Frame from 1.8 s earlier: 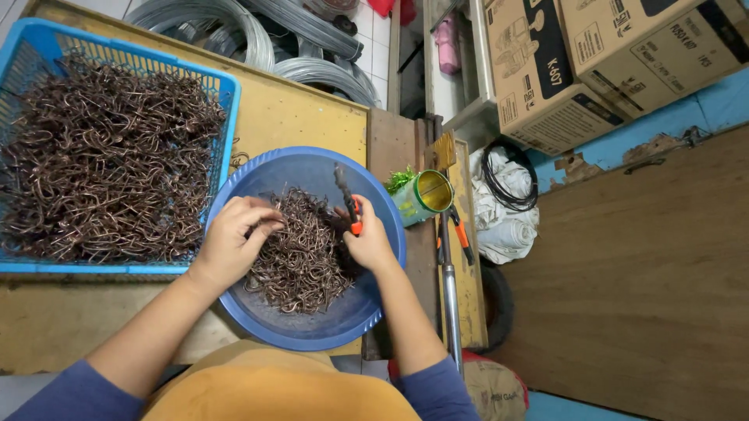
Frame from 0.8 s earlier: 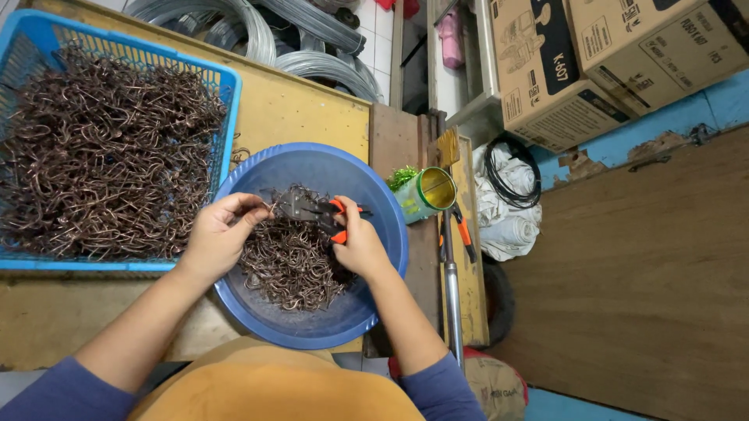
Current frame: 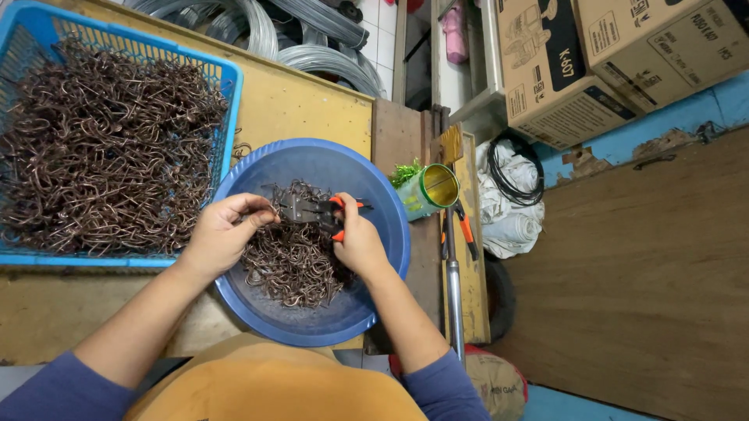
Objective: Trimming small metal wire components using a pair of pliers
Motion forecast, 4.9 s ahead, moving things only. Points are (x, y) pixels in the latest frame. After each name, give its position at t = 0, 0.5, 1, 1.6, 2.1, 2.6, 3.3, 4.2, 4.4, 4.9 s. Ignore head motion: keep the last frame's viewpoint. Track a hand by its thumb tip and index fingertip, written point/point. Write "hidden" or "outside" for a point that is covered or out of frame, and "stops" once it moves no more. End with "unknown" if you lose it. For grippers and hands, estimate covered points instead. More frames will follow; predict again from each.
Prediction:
small bent copper-colored wire piece: (281, 213) (285, 218) (283, 217) (279, 202) (276, 197) (288, 198) (285, 196) (284, 196) (284, 196) (274, 188)
left hand: (273, 213)/(274, 206) (278, 219)/(279, 212) (277, 220)/(278, 213) (273, 209)/(273, 199) (273, 198)/(273, 201) (290, 200)/(283, 201) (288, 198)/(281, 199) (285, 197)/(280, 198) (285, 196)/(279, 198) (274, 190)/(268, 191)
right hand: (341, 240)/(339, 197) (342, 234)/(339, 199) (348, 239)/(339, 198) (333, 241)/(333, 211) (325, 241)/(328, 209) (324, 244)/(325, 217) (323, 243)/(326, 218) (324, 241)/(329, 227) (323, 243)/(330, 228) (309, 248)/(326, 206)

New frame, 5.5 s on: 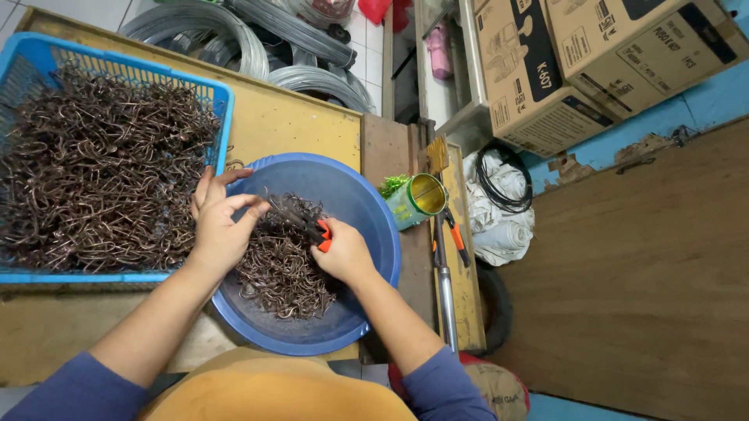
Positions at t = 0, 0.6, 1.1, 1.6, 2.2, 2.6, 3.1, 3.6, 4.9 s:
orange-handled cutting pliers: (311, 228) (314, 232) (319, 228) (318, 229) (322, 224) (334, 218) (340, 221) (328, 219) (361, 208)
left hand: (268, 203)/(264, 203) (269, 205)/(266, 207) (274, 206)/(270, 205) (275, 208)/(273, 207) (273, 207)/(271, 204) (272, 206)/(268, 203) (273, 208)/(270, 205) (294, 235)/(288, 222) (188, 217)/(140, 179)
right hand: (313, 248)/(318, 228) (314, 251)/(320, 236) (329, 244)/(329, 227) (329, 250)/(329, 231) (331, 241)/(331, 217) (341, 234)/(342, 197) (343, 230)/(343, 197) (338, 232)/(335, 216) (356, 215)/(354, 214)

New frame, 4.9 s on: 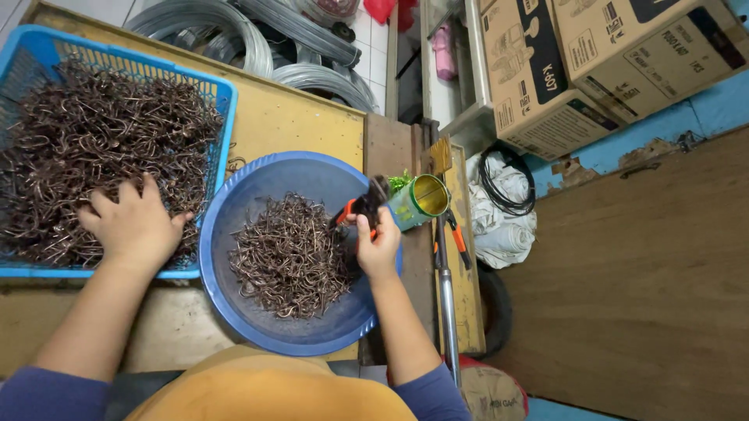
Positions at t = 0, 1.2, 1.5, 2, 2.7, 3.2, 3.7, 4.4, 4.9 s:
orange-handled cutting pliers: (366, 207) (357, 213) stops
small bent copper-colored wire piece: hidden hidden hidden hidden hidden hidden hidden (140, 173) (166, 175)
left hand: (193, 213)/(147, 174) (183, 193)/(182, 183) (168, 192)/(159, 188) (170, 182)/(163, 185) (184, 214)/(178, 184) (162, 203)/(180, 174) (201, 212)/(190, 204) (136, 171)/(138, 169) (164, 181)/(162, 160)
right hand: (361, 215)/(359, 213) (350, 216)/(357, 219) stops

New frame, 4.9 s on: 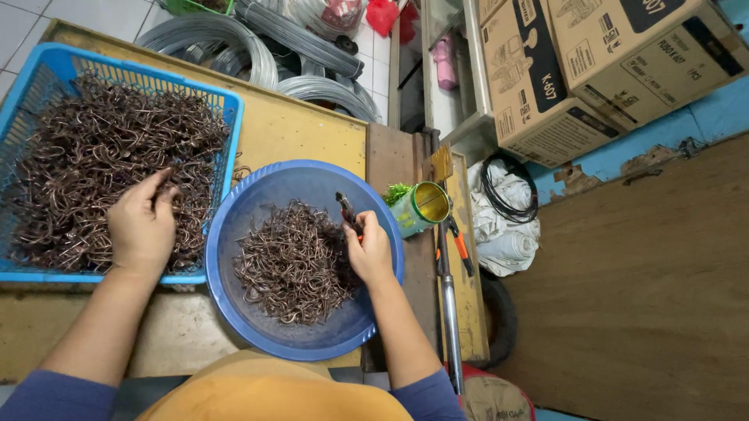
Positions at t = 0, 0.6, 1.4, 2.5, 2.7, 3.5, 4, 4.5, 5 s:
orange-handled cutting pliers: (352, 221) (341, 231) (353, 204) (319, 225) (319, 225) (317, 232) stops
small bent copper-colored wire piece: (171, 184) (255, 216) (288, 238) (278, 223) (279, 224) (283, 229) (286, 232) (284, 228) (283, 227)
left hand: (168, 189)/(167, 169) (246, 217)/(240, 207) (285, 243)/(282, 243) (278, 229)/(272, 231) (280, 232)/(274, 231) (283, 234)/(281, 238) (287, 238)/(284, 240) (284, 236)/(280, 236) (283, 236)/(278, 232)
right hand: (347, 226)/(355, 227) (337, 241)/(342, 243) (342, 228)/(346, 220) (334, 258)/(330, 238) (334, 259)/(330, 239) (328, 261)/(332, 245) (331, 256)/(331, 219) (328, 259)/(331, 235) (324, 253)/(334, 223)

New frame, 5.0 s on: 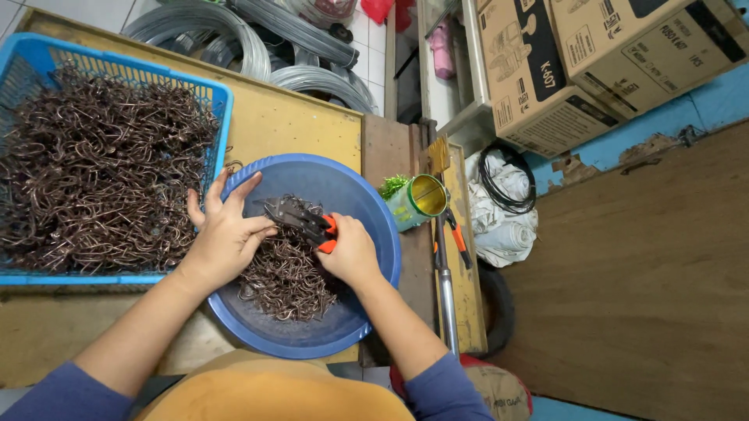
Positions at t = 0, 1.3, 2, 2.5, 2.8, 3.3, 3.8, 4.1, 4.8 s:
orange-handled cutting pliers: (314, 227) (341, 220) (330, 223) (327, 223) stops
left hand: (276, 233)/(272, 229) (271, 229)/(269, 222) (207, 210)/(188, 171) (163, 233)/(168, 216) (149, 234)/(143, 223) (122, 218)/(122, 192) (126, 216)/(108, 204) (112, 229)/(102, 220) (149, 187)/(141, 173)
right hand: (320, 249)/(329, 218) (339, 234)/(344, 220) (338, 237)/(334, 206) stops

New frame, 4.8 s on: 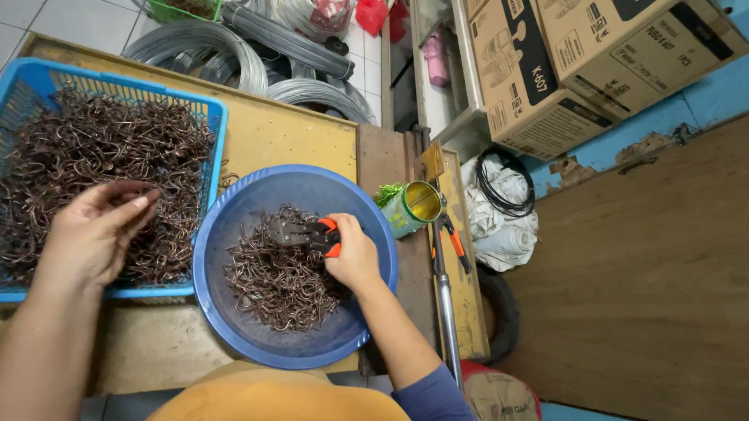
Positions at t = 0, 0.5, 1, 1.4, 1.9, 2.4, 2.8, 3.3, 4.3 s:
small bent copper-colored wire piece: (152, 195) (257, 208) (270, 220) (266, 219) (272, 225) (272, 224) (268, 223) (258, 215) (272, 235)
left hand: (143, 202)/(136, 189) (250, 249)/(252, 207) (268, 229)/(266, 217) (265, 219)/(261, 212) (260, 228)/(271, 219) (263, 230)/(282, 216) (261, 227)/(259, 218) (255, 219)/(251, 222) (284, 238)/(290, 232)

